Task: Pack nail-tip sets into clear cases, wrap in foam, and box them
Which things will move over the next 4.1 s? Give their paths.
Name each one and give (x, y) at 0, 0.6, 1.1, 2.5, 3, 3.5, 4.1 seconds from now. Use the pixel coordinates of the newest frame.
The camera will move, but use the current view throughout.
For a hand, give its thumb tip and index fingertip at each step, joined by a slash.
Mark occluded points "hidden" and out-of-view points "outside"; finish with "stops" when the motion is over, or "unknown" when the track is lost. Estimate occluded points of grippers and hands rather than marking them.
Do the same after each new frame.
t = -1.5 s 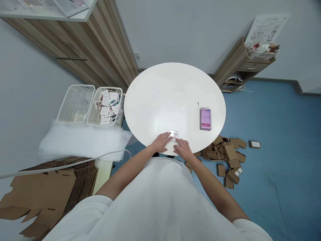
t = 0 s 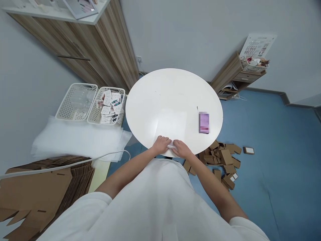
left hand: (168, 148)/(170, 143) (170, 142)/(170, 137) (168, 134)/(171, 132) (167, 134)/(168, 130) (160, 132)/(161, 123) (165, 142)/(169, 132) (166, 142)/(170, 133)
right hand: (172, 149)/(172, 146) (174, 140)/(174, 139) (175, 135)/(175, 133) (174, 133)/(173, 135) (185, 136)/(188, 132) (178, 134)/(186, 132) (179, 131)/(179, 130)

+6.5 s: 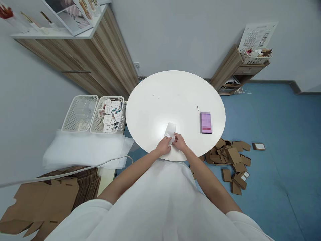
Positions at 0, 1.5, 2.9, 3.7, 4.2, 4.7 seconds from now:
white foam wrap: (171, 133) (168, 142) (169, 135) (169, 134) (152, 123) (139, 112)
left hand: (170, 147)/(172, 140) (163, 151)/(169, 146) (167, 139)/(167, 132) (164, 137)/(163, 135) (149, 128)/(148, 123) (136, 120)/(134, 113)
right hand: (173, 143)/(173, 134) (172, 152)/(169, 146) (174, 141)/(171, 135) (175, 137)/(176, 136) (157, 128)/(158, 123) (141, 120)/(143, 114)

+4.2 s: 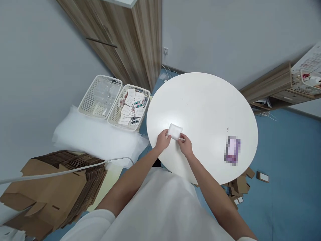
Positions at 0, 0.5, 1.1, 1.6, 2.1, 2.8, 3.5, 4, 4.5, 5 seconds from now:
white foam wrap: (175, 132) (163, 115) stops
brown cardboard mailer box: (44, 191) (44, 191) (44, 191) (44, 191) (44, 191) (49, 193) (47, 195) (42, 191) (39, 197) (29, 189)
left hand: (170, 136)/(169, 130) (158, 123)/(157, 113) (157, 123)/(154, 114) (150, 146)/(150, 141) (142, 172)/(139, 165) (70, 213)/(65, 207) (60, 211)/(69, 207) (47, 218)/(58, 210) (51, 229)/(62, 218) outside
right hand: (179, 141)/(180, 134) (164, 126)/(167, 118) (165, 129)/(169, 121) (174, 157)/(172, 152) (165, 169)/(162, 167) (84, 205)/(78, 203) (71, 198)/(78, 187) (69, 188)/(76, 183) (57, 190)/(55, 180) (48, 197)/(38, 180)

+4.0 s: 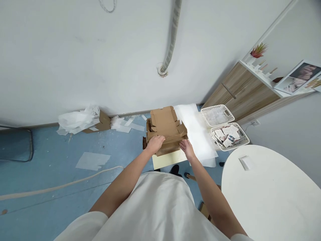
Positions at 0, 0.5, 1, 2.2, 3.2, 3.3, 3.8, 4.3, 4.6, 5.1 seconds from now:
brown cardboard mailer box: (166, 126) (166, 127) (177, 123) (262, 214) (261, 215) (259, 213) (258, 212) (257, 210) (259, 210) (261, 212)
left hand: (164, 140)/(163, 141) (164, 147)/(165, 147) (158, 137)/(149, 130) (240, 204)/(246, 190) (238, 197)/(231, 178) (237, 197)/(231, 178) (237, 199)/(230, 181) (235, 195)/(231, 188) (236, 197)/(231, 190) (243, 198)/(234, 193)
right hand: (185, 139)/(182, 140) (185, 135)/(183, 130) (198, 138)/(199, 127) outside outside (276, 240)/(283, 240) (278, 240)/(281, 230) (269, 233)/(280, 232) (261, 229)/(274, 228) (251, 231)/(273, 229)

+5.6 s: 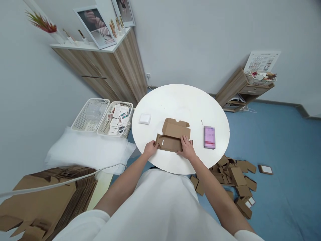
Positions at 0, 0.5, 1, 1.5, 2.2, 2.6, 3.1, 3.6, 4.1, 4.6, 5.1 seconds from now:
brown cardboard mailer box: (174, 137) (174, 136) (173, 136) (172, 136) (172, 137) (172, 136) (172, 135) (173, 133) (177, 133) (179, 133) (181, 133)
left hand: (158, 144)/(156, 147) (165, 146)/(162, 146) (163, 143)/(162, 143) (161, 144)/(161, 144) (169, 153)/(169, 135) (168, 153)/(168, 135) (170, 154)/(169, 135) (169, 152)/(166, 133) (165, 143)/(165, 143) (166, 141)/(165, 141) (168, 139)/(169, 140)
right hand: (178, 153)/(181, 137) (177, 152)/(179, 136) (176, 155)/(179, 136) (177, 155)/(178, 136) (179, 155)/(178, 135) (188, 149)/(192, 142) (184, 147)/(183, 144) (184, 144)/(185, 144) (187, 144)/(188, 144) (189, 144)/(191, 147) (192, 147)/(190, 144)

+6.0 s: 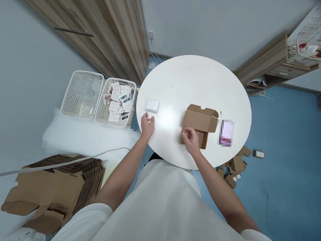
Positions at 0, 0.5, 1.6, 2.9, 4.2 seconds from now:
white foam wrap: (152, 106) (153, 105) (187, 132) (192, 134) (195, 133)
left hand: (153, 117)/(148, 112) (146, 105)/(146, 106) (181, 133)/(179, 131) (185, 146)/(190, 137) (185, 119)/(185, 117)
right hand: (184, 133)/(184, 129) (159, 107)/(165, 105) (193, 136)/(195, 130) (193, 140)/(197, 134) (213, 122)/(210, 119)

